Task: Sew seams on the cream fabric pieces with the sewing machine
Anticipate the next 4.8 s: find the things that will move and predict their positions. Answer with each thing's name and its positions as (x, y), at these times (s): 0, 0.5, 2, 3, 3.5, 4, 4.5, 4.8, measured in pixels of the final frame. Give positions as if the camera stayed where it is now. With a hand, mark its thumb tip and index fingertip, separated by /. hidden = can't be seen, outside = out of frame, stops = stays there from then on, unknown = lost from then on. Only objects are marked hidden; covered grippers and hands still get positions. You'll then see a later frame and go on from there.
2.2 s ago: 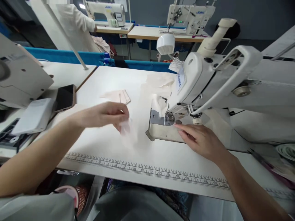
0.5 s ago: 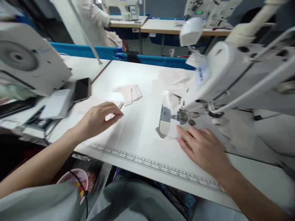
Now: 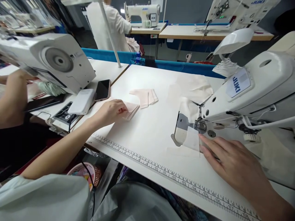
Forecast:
long cream fabric panel: (121, 111) (137, 140) (185, 142) (184, 141) (181, 143) (180, 143) (182, 139) (182, 139)
left hand: (126, 110)/(125, 113) (145, 135)/(150, 134) (192, 128)/(191, 131) (195, 129)/(190, 131) (193, 129)/(190, 130) (191, 129)/(190, 127) (172, 142)/(183, 140) (169, 144)/(183, 142)
right hand: (206, 148)/(198, 139) (202, 151)/(194, 138) (205, 155)/(195, 157) (204, 153)/(195, 157) (204, 143)/(200, 135) (204, 142)/(198, 135) (204, 142)/(196, 132) (207, 144)/(196, 133)

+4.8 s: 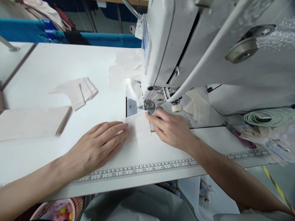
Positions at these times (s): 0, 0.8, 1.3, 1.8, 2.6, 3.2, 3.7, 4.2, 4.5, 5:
long cream fabric panel: (132, 129) (132, 128) (132, 129) (125, 133) stops
sheer cream mesh piece: hidden hidden hidden (203, 104) (209, 104) (215, 108) (240, 110) (229, 120) (238, 120) (243, 157)
left hand: (119, 142)/(132, 133) (113, 136)/(130, 125) (108, 139)/(128, 127) unknown
right hand: (156, 122)/(146, 115) (156, 122)/(146, 115) (155, 123)/(145, 114) (212, 119)/(209, 116) (217, 119)/(211, 124) (232, 113)/(223, 115) (255, 111)/(250, 108) (229, 132)/(226, 128) (256, 120)/(243, 121) (265, 160)/(239, 149)

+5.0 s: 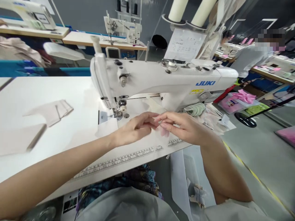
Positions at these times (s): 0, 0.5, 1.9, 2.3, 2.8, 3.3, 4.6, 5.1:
long cream fabric panel: (94, 134) hidden (102, 135) (103, 135) (102, 136) (101, 136) (97, 132) (97, 131)
sheer cream mesh piece: (161, 128) (91, 147) (109, 129) (109, 129) (109, 130) (108, 130) (107, 127) (107, 126)
left hand: (152, 125)/(161, 118) (95, 129)/(93, 135) (109, 117)/(108, 119) (109, 117)/(108, 119) (109, 117)/(108, 119) (108, 117)/(108, 118) (111, 129)/(114, 120) (111, 128)/(114, 119)
right hand: (163, 124)/(156, 123) (103, 155)/(96, 155) (116, 130)/(113, 134) (119, 127)/(117, 132) (118, 128)/(115, 123) (117, 130)/(115, 124) (116, 127)/(115, 120) (116, 127)/(115, 120)

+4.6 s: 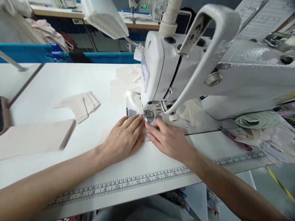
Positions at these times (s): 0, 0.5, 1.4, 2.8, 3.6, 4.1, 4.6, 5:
sheer cream mesh piece: (138, 131) (137, 131) (141, 128) stops
left hand: (143, 136)/(145, 122) (144, 135)/(145, 122) (143, 134)/(145, 120) (142, 138)/(144, 137) (144, 137)/(147, 134) stops
right hand: (149, 133)/(146, 123) (149, 133)/(146, 123) (162, 113)/(163, 117) (157, 141)/(154, 140) (155, 143)/(151, 138) (155, 145)/(151, 140) (155, 144)/(152, 140) (155, 144)/(149, 138)

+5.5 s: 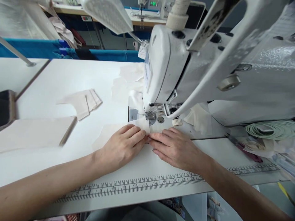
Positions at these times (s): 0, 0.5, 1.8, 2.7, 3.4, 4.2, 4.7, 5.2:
long cream fabric panel: (123, 133) (123, 130) (123, 123) (123, 124) (123, 121) (121, 116) (121, 107) (124, 110)
sheer cream mesh piece: (141, 127) (141, 124) (140, 118) (139, 117) (138, 115) (135, 109) stops
left hand: (144, 140)/(147, 138) (144, 137)/(147, 135) (142, 132)/(147, 130) (143, 135)/(147, 131) (143, 136)/(146, 128) (141, 129)/(146, 119) (139, 112)/(142, 108) (90, 103)/(90, 106)
right hand: (154, 149)/(149, 142) (154, 145)/(146, 138) (154, 140)/(150, 134) (155, 138)/(150, 133) (155, 133)/(149, 126) (163, 117)/(161, 119) (162, 123)/(160, 122) (164, 129)/(158, 124)

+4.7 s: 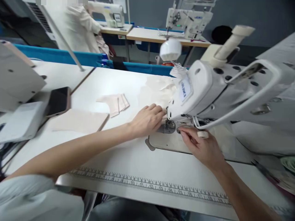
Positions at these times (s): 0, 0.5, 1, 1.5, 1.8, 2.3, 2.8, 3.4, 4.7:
small cream fabric piece: (110, 103) (110, 103) (107, 107) (137, 134) (160, 156) (154, 147) (162, 140) stops
long cream fabric panel: (78, 121) (78, 121) (78, 121) (78, 121) (78, 121) (78, 121) (78, 121) (87, 124) (95, 143)
left hand: (161, 119)/(163, 116) (122, 105)/(121, 107) (110, 110)/(110, 113) (139, 135)/(138, 137) (160, 175)/(168, 162) (151, 152)/(154, 142) (157, 147)/(158, 133) (86, 129)/(85, 130) (96, 139)/(101, 136)
right hand: (182, 133)/(179, 132) (184, 139)/(177, 133) (183, 140)/(177, 133) (184, 140)/(177, 135) (178, 148)/(170, 143) (171, 151)/(166, 141) (170, 148)/(166, 137) (171, 149)/(165, 139) (176, 148)/(167, 139)

